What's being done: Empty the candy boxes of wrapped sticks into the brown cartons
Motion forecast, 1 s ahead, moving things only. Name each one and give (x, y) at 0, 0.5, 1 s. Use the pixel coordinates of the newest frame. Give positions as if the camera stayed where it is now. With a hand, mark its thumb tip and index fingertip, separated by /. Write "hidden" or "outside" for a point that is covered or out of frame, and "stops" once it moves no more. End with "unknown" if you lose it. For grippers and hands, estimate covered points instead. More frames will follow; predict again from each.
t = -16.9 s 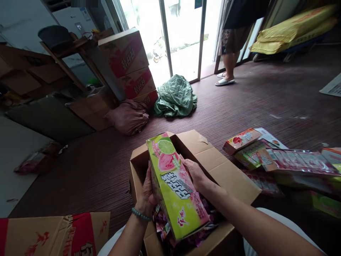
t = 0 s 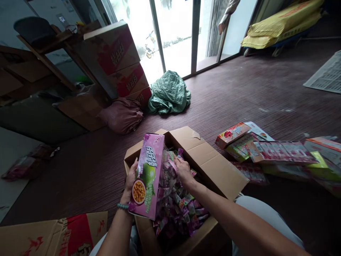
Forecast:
purple candy box: (149, 176) (150, 171) (150, 167)

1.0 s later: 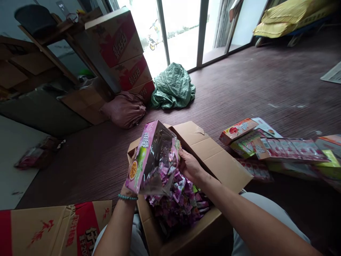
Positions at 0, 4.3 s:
orange candy box with clear window: (290, 149) (160, 164)
left hand: (134, 154)/(146, 152) (148, 159)/(158, 153)
right hand: (176, 148)/(175, 148) (174, 160)/(169, 165)

